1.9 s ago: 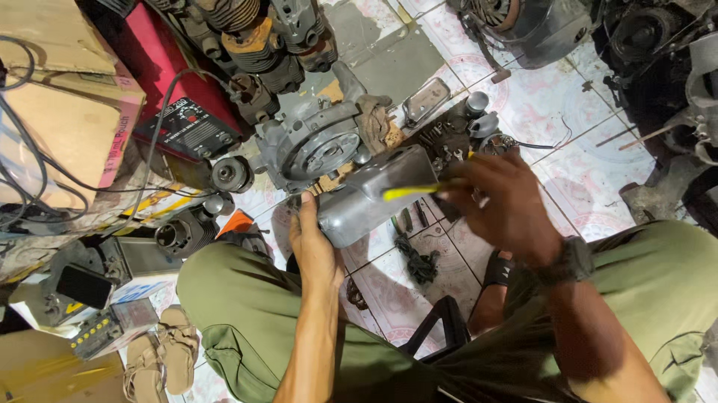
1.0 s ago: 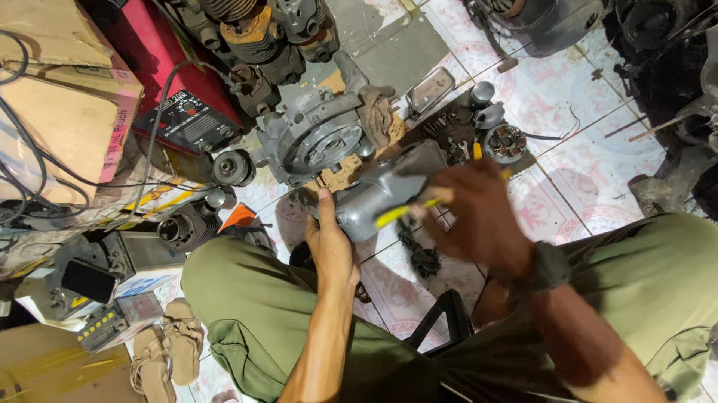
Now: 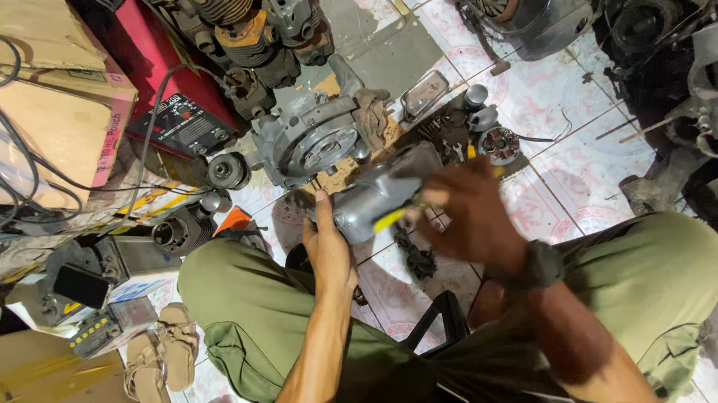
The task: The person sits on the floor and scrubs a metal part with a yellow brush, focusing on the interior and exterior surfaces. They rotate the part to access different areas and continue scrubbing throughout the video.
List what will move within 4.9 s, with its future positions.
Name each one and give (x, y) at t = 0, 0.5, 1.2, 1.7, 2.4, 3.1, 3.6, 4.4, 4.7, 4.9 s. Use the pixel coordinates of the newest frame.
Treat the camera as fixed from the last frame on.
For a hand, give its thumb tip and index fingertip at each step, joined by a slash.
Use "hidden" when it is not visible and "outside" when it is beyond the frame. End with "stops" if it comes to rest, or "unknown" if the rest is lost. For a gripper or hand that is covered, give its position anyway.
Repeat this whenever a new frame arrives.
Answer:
gray metal engine cover: (384, 193) (383, 194) (384, 194) (387, 195) (387, 199) (383, 199) (383, 196) (371, 193) stops
yellow brush: (411, 210) (416, 210) (410, 212) (418, 207) (426, 201) (424, 199) (396, 223) (418, 200) (418, 202) (401, 215)
left hand: (319, 204)/(322, 213) (318, 201)/(308, 226) (321, 206)/(315, 218) (326, 203)/(315, 224) (331, 206)/(322, 221) (331, 208)/(330, 218) (331, 213)/(332, 223) (326, 202)/(324, 206) (321, 204)/(317, 205) (324, 207)/(315, 204)
right hand: (407, 213)/(415, 212) (410, 215)/(420, 221) (406, 217)/(414, 221) (417, 209)/(424, 216) (429, 207)/(432, 211) (432, 203)/(442, 209) (399, 221)/(411, 228) (419, 204)/(443, 217) (419, 205)/(437, 214) (399, 218)/(414, 224)

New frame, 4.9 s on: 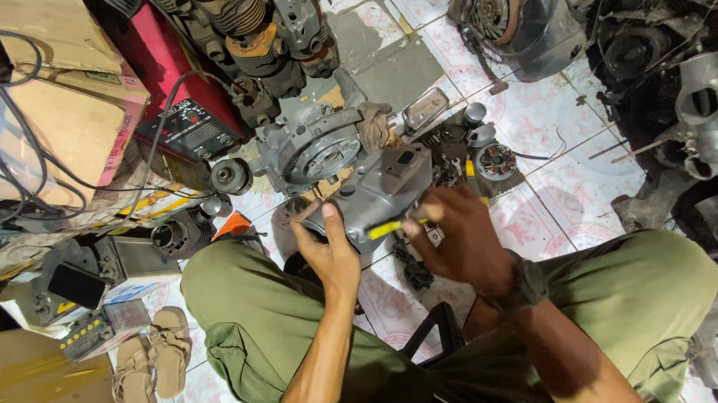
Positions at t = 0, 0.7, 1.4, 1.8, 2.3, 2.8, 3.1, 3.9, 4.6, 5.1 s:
gray metal engine cover: (374, 197) (366, 195) stops
yellow brush: (405, 223) (408, 222) (417, 216) (401, 231) (414, 218) (393, 236) (395, 236) (406, 219) (388, 233) (398, 227)
left hand: (330, 213)/(321, 210) (321, 217)/(311, 214) (317, 217)/(307, 214) (321, 220)/(308, 216) (318, 222)/(305, 217) (321, 221)/(307, 215) (320, 222)/(307, 216) stops
right hand: (403, 226)/(417, 232) (409, 224)/(419, 230) (416, 215)/(426, 226) (399, 238)/(412, 243) (416, 222)/(426, 230) (395, 239)/(406, 243) (393, 240)/(407, 244) (406, 229)/(415, 230) (397, 250)/(394, 246) (399, 251)/(406, 246)

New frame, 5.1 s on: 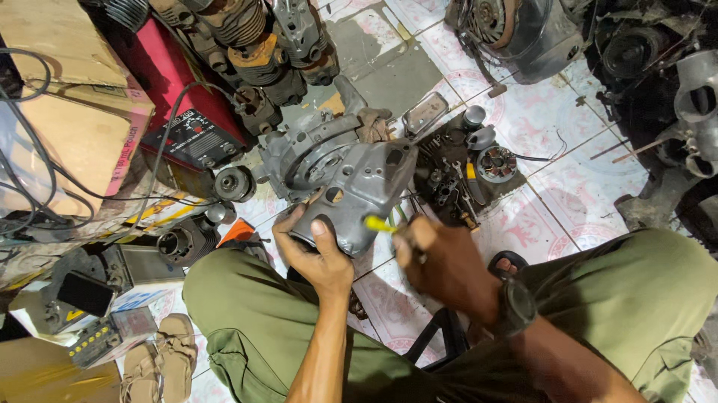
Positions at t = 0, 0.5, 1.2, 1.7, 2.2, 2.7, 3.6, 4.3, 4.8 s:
gray metal engine cover: (359, 198) (354, 199) (354, 201) (355, 204) (375, 209) (372, 206) (380, 207) (378, 208) (387, 209)
yellow brush: (396, 229) (400, 223) (396, 233) (404, 226) (406, 223) (420, 229) (418, 226) (423, 231) (408, 223)
left hand: (316, 229)/(303, 221) (312, 231)/(299, 222) (315, 233)/(301, 228) (330, 237)/(309, 224) (368, 242)/(338, 228) (358, 239)/(331, 224) (367, 243)/(343, 226) (366, 243)/(339, 223) (378, 246)/(350, 226)
right hand: (397, 253)/(404, 249) (402, 240)/(412, 238) (399, 247)/(408, 243) (410, 239)/(419, 239) (405, 239)/(410, 235) (429, 241)/(429, 236) (417, 242)/(420, 231) (427, 246)/(434, 241) (409, 239)/(407, 227)

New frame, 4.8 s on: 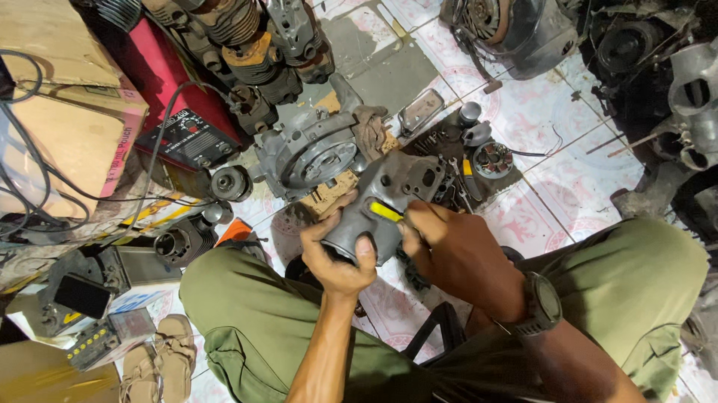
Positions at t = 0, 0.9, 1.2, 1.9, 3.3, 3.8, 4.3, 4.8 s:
gray metal engine cover: (381, 206) (383, 205) (383, 211) (384, 209) (373, 205) (370, 209) stops
yellow brush: (403, 219) (409, 223) (410, 227) (405, 222) (395, 244) (404, 227) (404, 227) (389, 248)
left hand: (373, 243)/(345, 223) (362, 265)/(338, 229) (367, 268)/(346, 223) (360, 257)/(345, 222) (345, 249)/(333, 219) stops
right hand: (404, 236)/(402, 224) (406, 234)/(407, 224) (406, 239)/(406, 224) (401, 237)/(404, 222) (395, 265)/(408, 256) (402, 244)/(407, 249) (403, 245)/(406, 243) (391, 269)/(402, 265)

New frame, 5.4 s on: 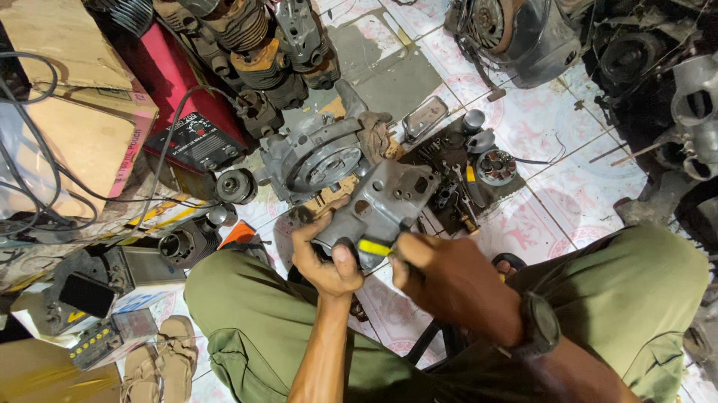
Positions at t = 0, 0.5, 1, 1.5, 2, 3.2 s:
yellow brush: (392, 252) (396, 245) (407, 229) (393, 248) (393, 250) (391, 253)
right hand: (395, 273)/(404, 271) (401, 274)/(405, 261) (404, 248)/(414, 242) (399, 273)/(403, 261) (397, 273)/(401, 272) (394, 275)/(404, 268)

